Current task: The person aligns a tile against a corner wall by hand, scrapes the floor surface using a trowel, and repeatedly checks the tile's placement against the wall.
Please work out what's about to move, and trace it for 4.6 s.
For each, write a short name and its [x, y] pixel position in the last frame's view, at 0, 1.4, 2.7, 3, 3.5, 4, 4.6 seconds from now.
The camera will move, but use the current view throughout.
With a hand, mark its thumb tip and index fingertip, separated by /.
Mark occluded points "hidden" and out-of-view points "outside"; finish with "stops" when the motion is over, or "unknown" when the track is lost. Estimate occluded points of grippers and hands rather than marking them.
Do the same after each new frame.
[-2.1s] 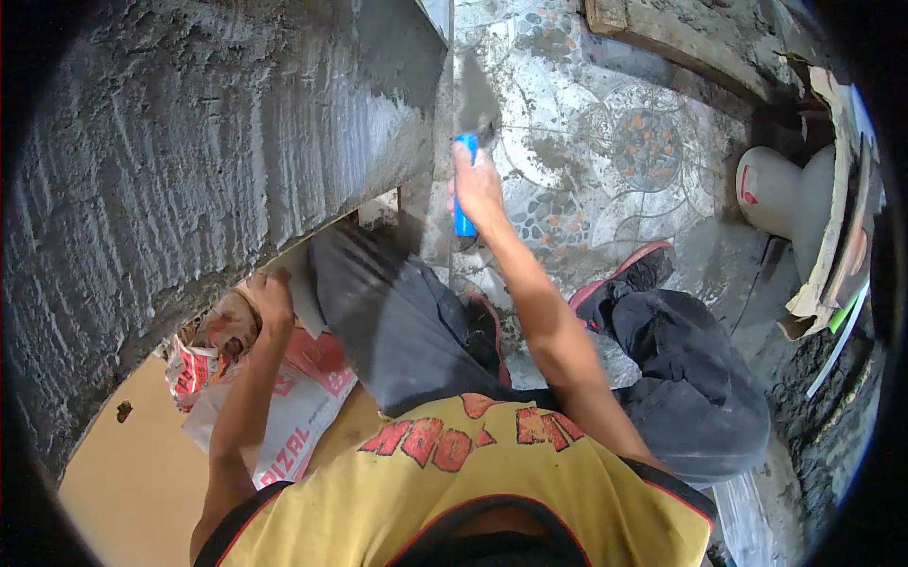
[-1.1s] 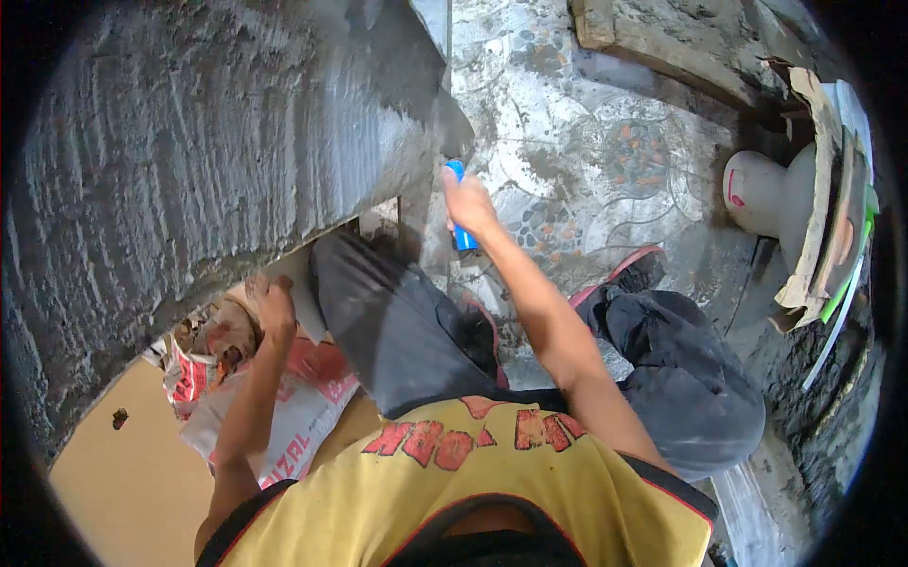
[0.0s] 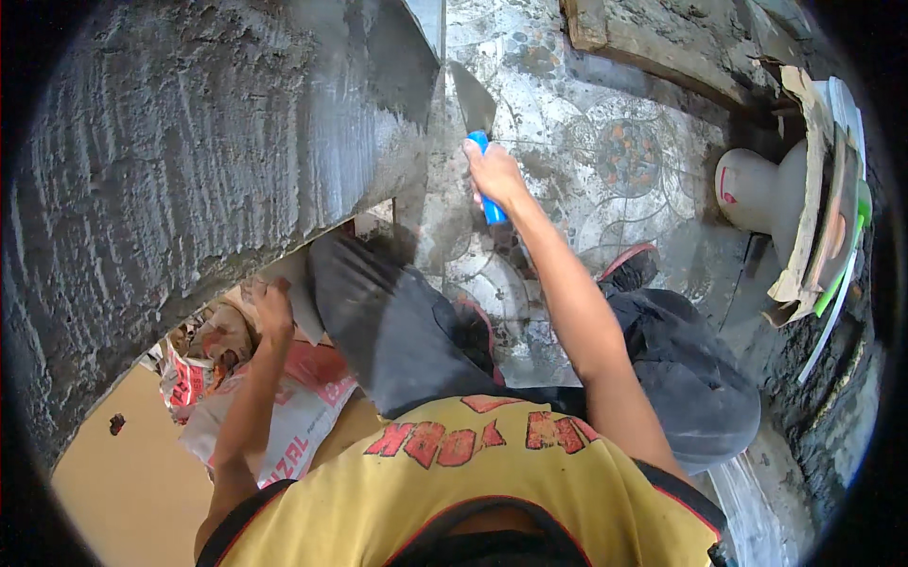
blue-handled trowel: [478, 135] [499, 191] [513, 222] [510, 236] [510, 218] [511, 236] [515, 161]
left hand: [282, 280]/[284, 278] [278, 284]/[279, 279] [264, 280]/[266, 279] [267, 282]/[268, 281] [269, 281]/[269, 278] [265, 282]/[263, 277] [261, 290]/[260, 284]
right hand: [466, 148]/[474, 179] [496, 208]/[508, 211] [512, 241]/[524, 236] [512, 246]/[528, 248] [512, 227]/[527, 230] [514, 244]/[533, 238] [520, 167]/[537, 169]

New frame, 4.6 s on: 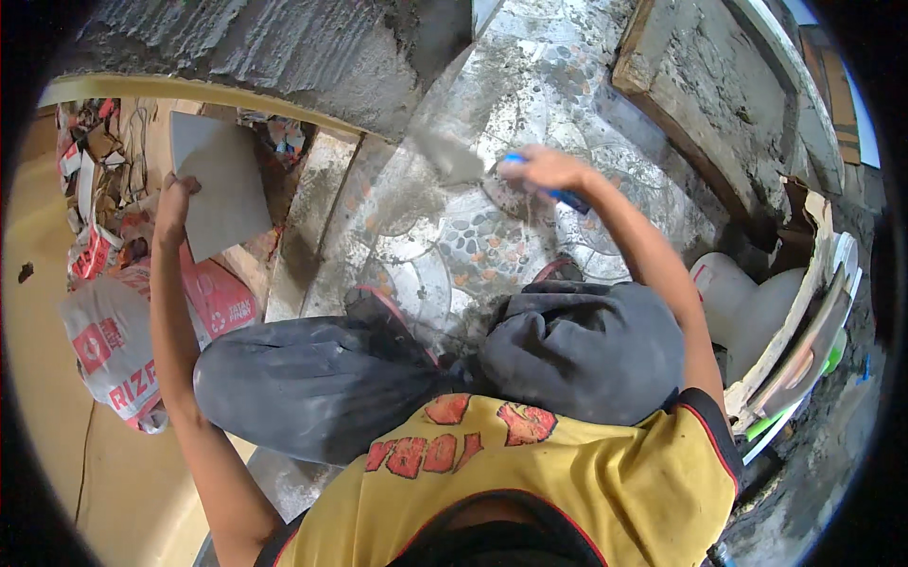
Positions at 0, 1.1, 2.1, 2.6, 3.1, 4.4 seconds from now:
blue-handled trowel: [501, 162] [526, 159] [575, 122] [566, 84] [527, 119] [488, 171]
right hand: [503, 168]/[519, 180] [527, 181]/[535, 175] [569, 137]/[587, 130] [565, 93]/[578, 89] [524, 128]/[540, 145] [485, 180]/[502, 182]

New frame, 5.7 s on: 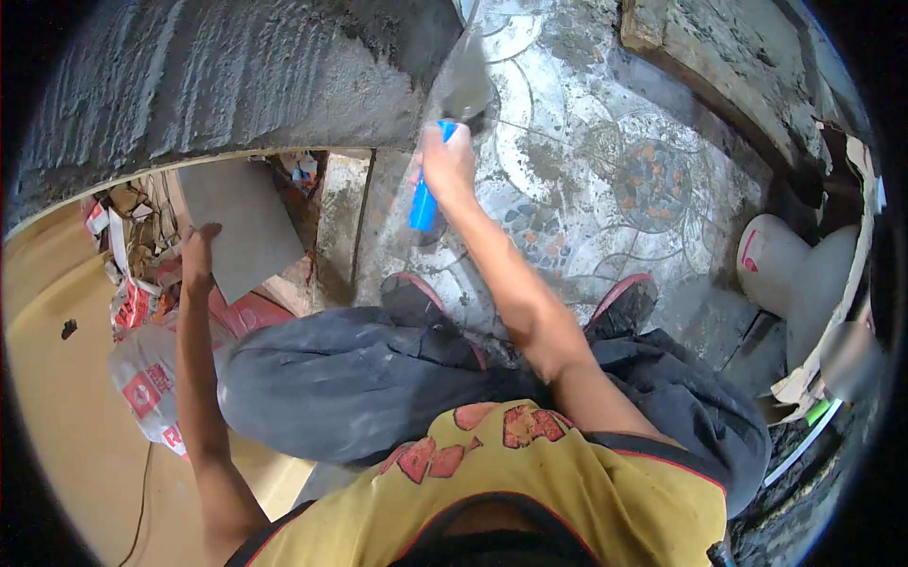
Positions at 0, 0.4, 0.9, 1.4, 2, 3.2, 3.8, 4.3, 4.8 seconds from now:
blue-handled trowel: [450, 126] [466, 119] [471, 114] [474, 109] [458, 113] [461, 107] [450, 118] [450, 129] [531, 118]
left hand: [212, 228]/[216, 226] [223, 216]/[225, 212] [219, 220]/[223, 216] [227, 214]/[230, 207] [228, 213]/[230, 209] [227, 219]/[232, 206] [230, 213]/[234, 196] [225, 214]/[227, 206] [232, 213]/[234, 206]
right hand: [431, 126]/[440, 139] [444, 117]/[453, 127] [445, 107]/[447, 123] [452, 102]/[452, 117] [436, 111]/[439, 132] [445, 100]/[441, 124] [430, 112]/[434, 140] [438, 124]/[444, 149] [511, 125]/[541, 144]

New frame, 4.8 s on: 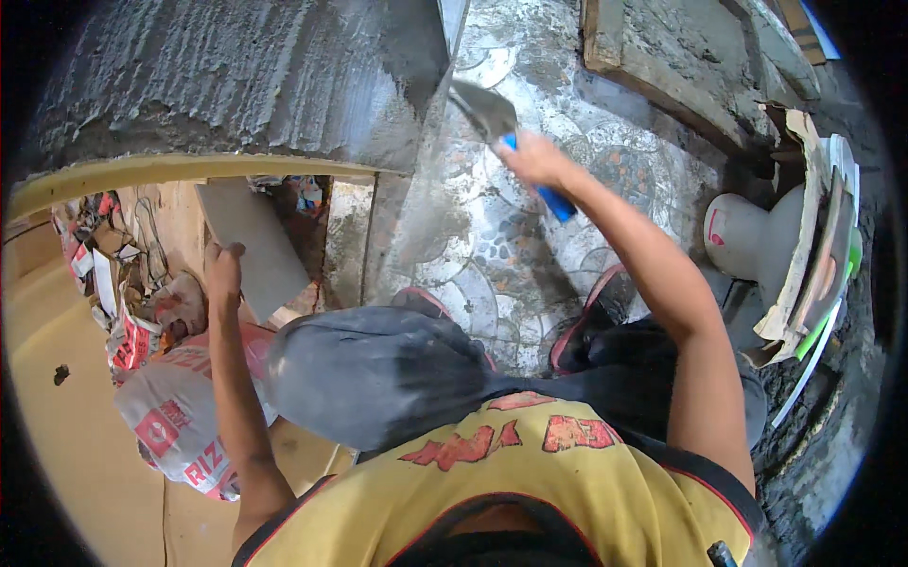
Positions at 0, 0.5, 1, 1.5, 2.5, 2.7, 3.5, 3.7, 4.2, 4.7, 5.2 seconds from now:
blue-handled trowel: [508, 140] [515, 137] [479, 163] [428, 171] [450, 153] [439, 158] [461, 169] [443, 177] stops
right hand: [493, 149]/[518, 162] [504, 152]/[524, 163] [465, 177]/[473, 185] [414, 172]/[418, 185] [428, 153]/[427, 168] [428, 155]/[425, 168] [454, 182]/[477, 179] [438, 187]/[459, 185] [433, 176]/[448, 178] stops

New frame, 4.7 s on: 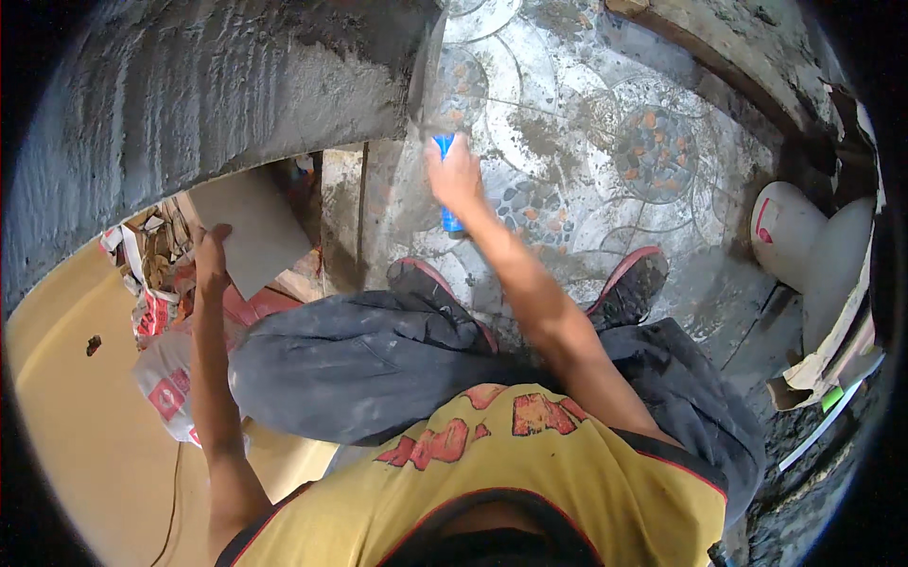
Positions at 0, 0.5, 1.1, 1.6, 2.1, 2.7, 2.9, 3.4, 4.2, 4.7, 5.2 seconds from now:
blue-handled trowel: [437, 133] [437, 135] [429, 142] [434, 138] [437, 134] [439, 144] [445, 136] [440, 146] [431, 154] [440, 146] [437, 147]
right hand: [428, 143]/[450, 144] [430, 143]/[453, 145] [422, 147]/[445, 151] [426, 151]/[449, 153] [429, 150]/[449, 157] [433, 153]/[454, 159] [434, 149]/[459, 151] [430, 157]/[453, 158] [425, 164]/[446, 171] [433, 156]/[455, 158] [429, 157]/[454, 159]

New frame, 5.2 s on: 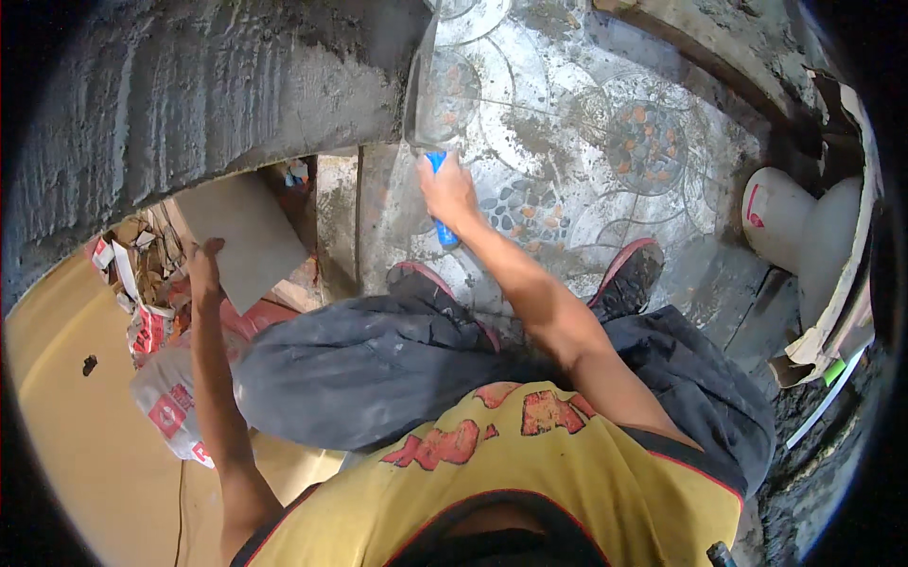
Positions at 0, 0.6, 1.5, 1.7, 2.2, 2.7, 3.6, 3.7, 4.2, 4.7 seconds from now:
blue-handled trowel: [428, 149] [417, 132] [422, 127] [426, 129] [426, 119] [428, 114] [433, 114] [430, 107] [447, 125] [438, 172]
right hand: [421, 159]/[445, 160] [410, 147]/[433, 151] [416, 137]/[439, 143] [420, 139]/[443, 144] [418, 130]/[440, 137] [421, 126]/[441, 139] [427, 121]/[449, 131] [420, 117]/[443, 122] [439, 135]/[453, 152] [429, 182]/[451, 183]

